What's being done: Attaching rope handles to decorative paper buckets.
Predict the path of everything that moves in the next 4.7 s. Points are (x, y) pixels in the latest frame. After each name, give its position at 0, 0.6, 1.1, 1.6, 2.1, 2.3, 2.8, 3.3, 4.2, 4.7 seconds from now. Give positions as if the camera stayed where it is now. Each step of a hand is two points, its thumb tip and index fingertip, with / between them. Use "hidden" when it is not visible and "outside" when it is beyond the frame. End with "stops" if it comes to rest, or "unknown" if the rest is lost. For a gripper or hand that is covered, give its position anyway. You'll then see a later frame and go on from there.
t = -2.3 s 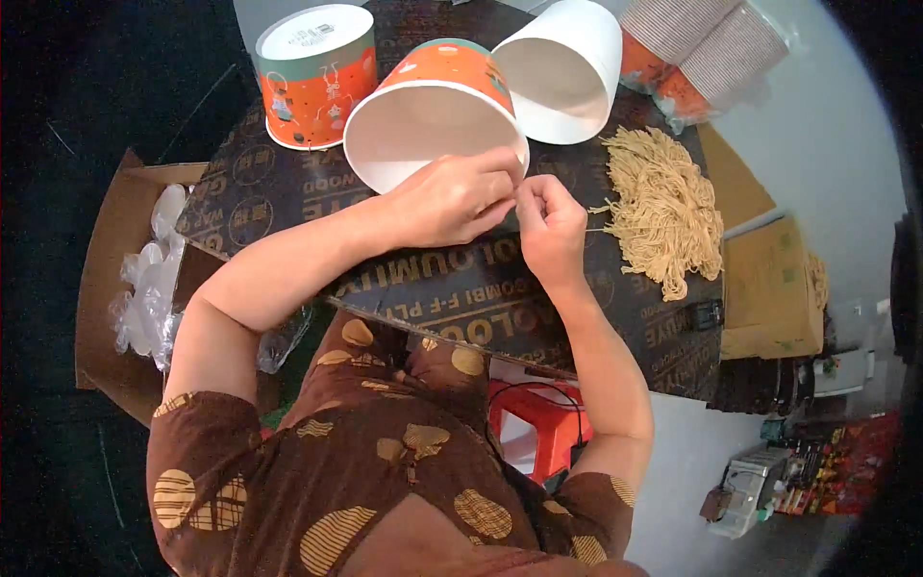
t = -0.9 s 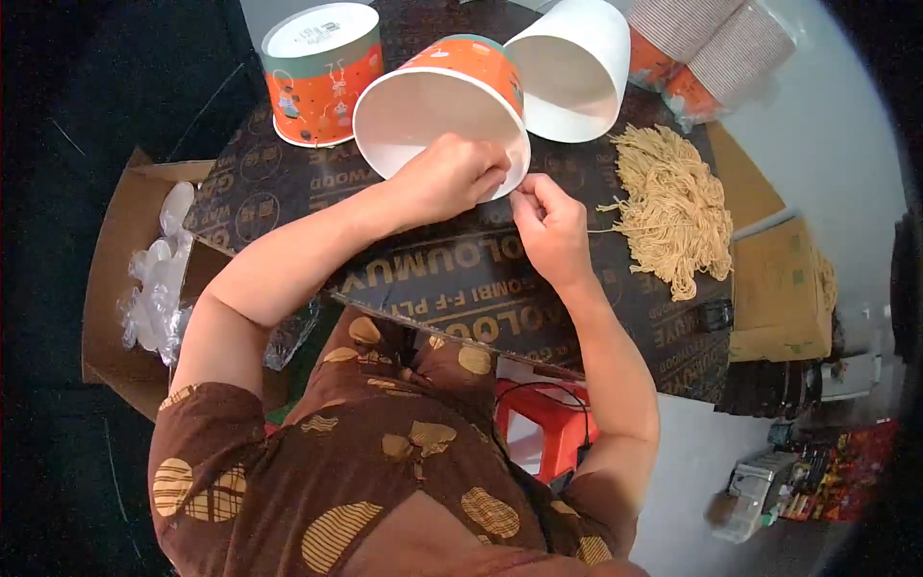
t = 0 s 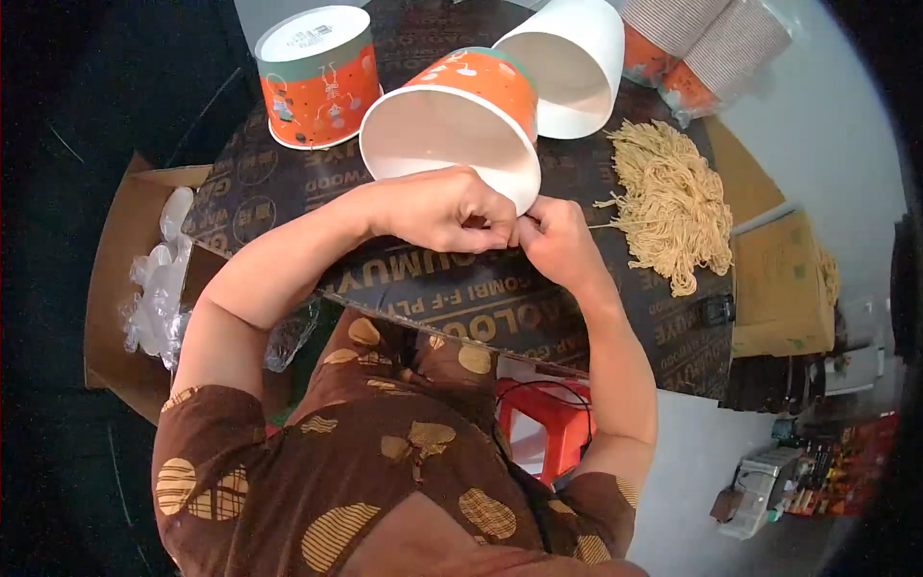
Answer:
orange decorated paper bucket: (454, 125) (440, 114) (436, 113) (427, 115) (438, 120) (444, 122) (445, 118) (438, 127) (430, 147) (453, 163)
tan rope strand: (519, 222) (518, 200) (524, 192) (525, 204) (521, 213) (523, 213) (519, 193) (528, 212) (536, 219) (537, 249)
left hand: (492, 241)/(487, 241) (502, 201)/(503, 195) (511, 197)/(519, 182) (507, 191)/(503, 180) (507, 205)/(505, 194) (510, 205)/(507, 195) (514, 193)/(504, 187) (510, 192)/(511, 186) (509, 223)/(520, 216) (493, 255)/(523, 247)
right hand: (519, 215)/(513, 218) (518, 206)/(521, 212) (525, 206)/(534, 211) (535, 198)/(542, 204) (533, 195)/(533, 197) (534, 203)/(535, 202) (518, 212)/(521, 210) (532, 210)/(541, 189) (524, 215)/(536, 215) (502, 261)/(516, 255)

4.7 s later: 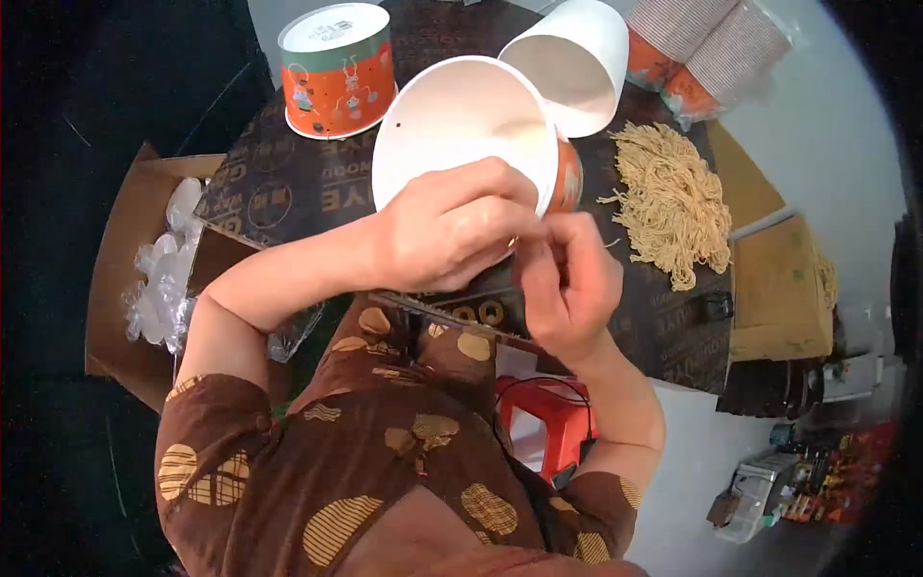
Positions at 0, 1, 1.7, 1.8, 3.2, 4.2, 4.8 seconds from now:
orange decorated paper bucket: (473, 149) (373, 402) (380, 380) (379, 382) (387, 360) stops
tan rope strand: (548, 231) (440, 372) (451, 330) (447, 330) (445, 399) (447, 385) (444, 385)
left hand: (507, 237)/(537, 226) (432, 366)/(435, 364) (427, 311)/(430, 305) (419, 305)/(421, 300) (439, 351)/(442, 350) (438, 349)/(449, 333) (437, 346)/(439, 342)
right hand: (515, 242)/(529, 237) (432, 391)/(435, 390) (435, 353)/(455, 347) (441, 348)/(456, 345) (482, 383)/(485, 377) (449, 354)/(453, 354) (462, 353)/(456, 344)

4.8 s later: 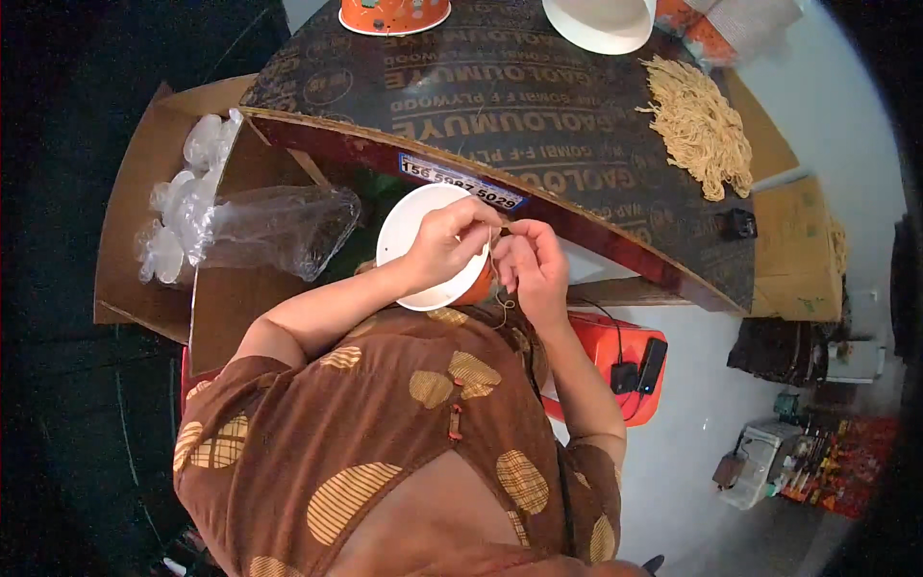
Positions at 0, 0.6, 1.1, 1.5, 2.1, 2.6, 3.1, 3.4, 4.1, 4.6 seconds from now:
orange decorated paper bucket: (437, 247) (437, 248) (434, 248) (439, 248) (439, 250) (440, 252) (442, 254) (440, 255) (447, 248) (360, 248)
tan rope strand: (496, 274) (496, 272) (496, 268) (496, 270) (503, 270) (507, 271) (509, 272) (512, 271) (532, 268) (490, 296)
left hand: (489, 233)/(493, 226) (487, 236)/(492, 233) (474, 238)/(470, 235) (481, 245)/(470, 256) (489, 237)/(486, 247) (484, 231)/(491, 239) (485, 234)/(499, 235) (480, 234)/(496, 231) (402, 225)/(376, 196) (282, 230)/(298, 229)
right hand: (514, 240)/(508, 232) (510, 238)/(505, 242) (515, 247)/(509, 252) (523, 246)/(513, 257) (519, 250)/(512, 260) (521, 250)/(526, 243) (521, 249)/(524, 247) (541, 246)/(538, 250) (556, 253)/(554, 254) (520, 280)/(520, 274)

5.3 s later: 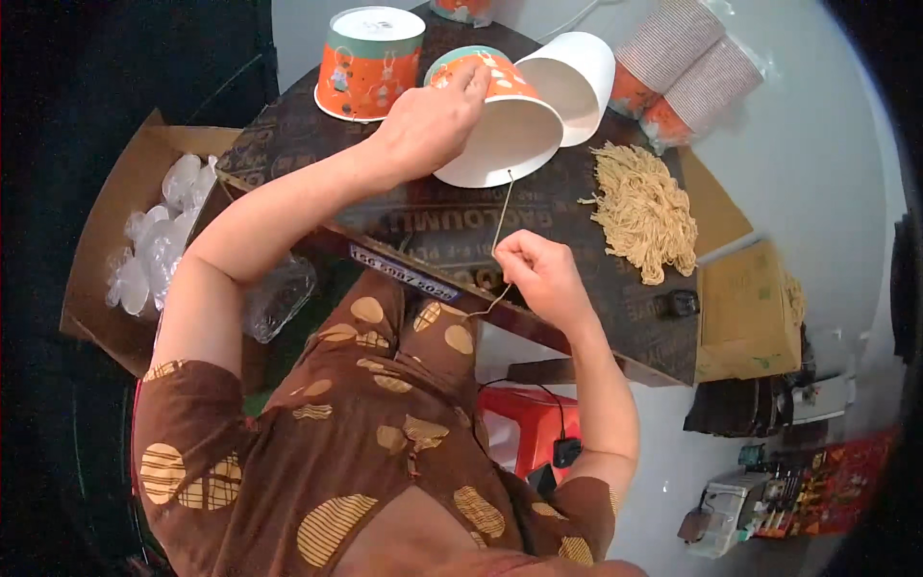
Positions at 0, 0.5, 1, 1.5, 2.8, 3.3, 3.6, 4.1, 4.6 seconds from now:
left hand: (456, 109)/(478, 65) (486, 193)/(498, 171) (504, 178)/(508, 159) (514, 182)/(513, 171) (498, 192)/(494, 186) (500, 188)/(490, 185) (502, 187)/(491, 183) (509, 186)/(495, 179) (506, 180)/(494, 174)
right hand: (502, 253)/(503, 260) (523, 233)/(528, 248) (531, 185)/(529, 180) (535, 179)/(530, 190) (531, 191)/(529, 196) (526, 190)/(523, 193) (531, 193)/(527, 201) (519, 196)/(518, 206) (517, 199)/(515, 204)

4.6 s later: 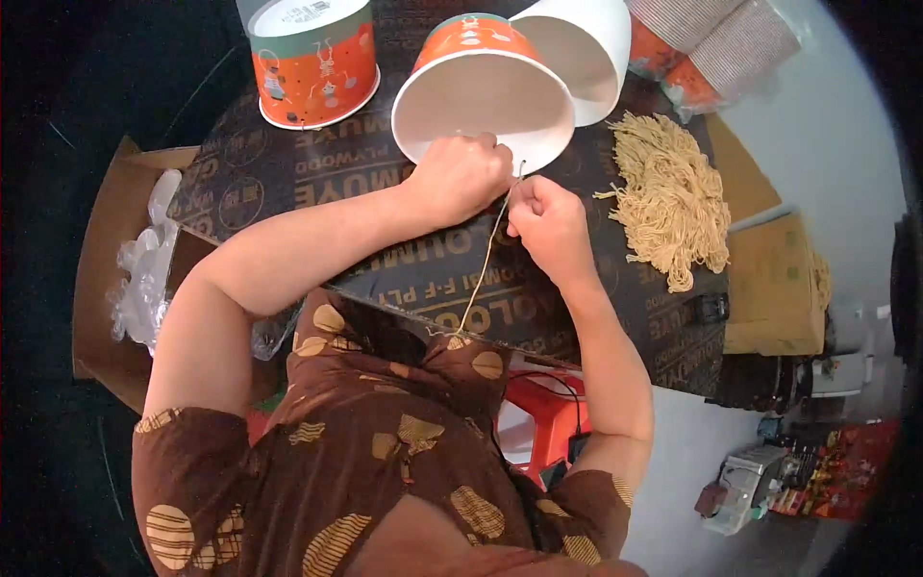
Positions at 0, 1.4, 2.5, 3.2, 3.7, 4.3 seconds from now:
orange decorated paper bucket: (482, 95) (495, 97) (506, 102) (493, 96) (476, 96) (481, 94)
tan rope strand: (486, 260) (488, 257) (492, 258) (498, 252) (491, 257) (510, 252)
left hand: (501, 176)/(485, 169) (520, 174)/(530, 162) (529, 173)/(527, 168) (516, 151)/(507, 156) (503, 152)/(496, 162) (516, 158)/(515, 162)
right hand: (514, 201)/(512, 206) (533, 186)/(539, 191) (554, 174)/(563, 192) (533, 160)/(537, 186) (507, 181)/(522, 181) (538, 166)/(538, 159)

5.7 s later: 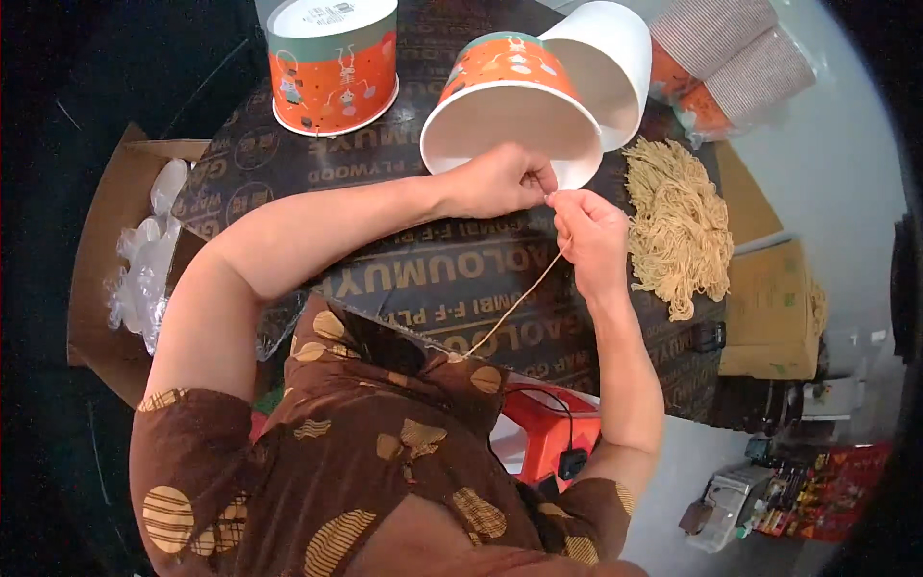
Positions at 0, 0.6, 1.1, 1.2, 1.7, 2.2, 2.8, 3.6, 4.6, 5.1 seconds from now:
tan rope strand: (539, 280) (516, 274) (506, 269) (490, 269) (499, 270) (499, 269) (499, 269) (502, 268) (498, 258) (505, 264)
left hand: (545, 196)/(544, 195) (535, 198)/(537, 195) (540, 195)/(534, 191) (539, 191)/(534, 188) (538, 190)/(535, 185) (544, 191)/(545, 188) (539, 181)/(538, 177) (540, 191)/(540, 182) (529, 172)/(524, 176) (536, 188)/(525, 192)
right hand: (556, 194)/(547, 200) (561, 197)/(561, 174) (555, 197)/(555, 191) (552, 199)/(552, 194) (551, 202)/(554, 190) (545, 199)/(550, 197) (553, 192)/(552, 183) (564, 195)/(558, 181) (549, 213)/(556, 215) (549, 211)/(556, 212)

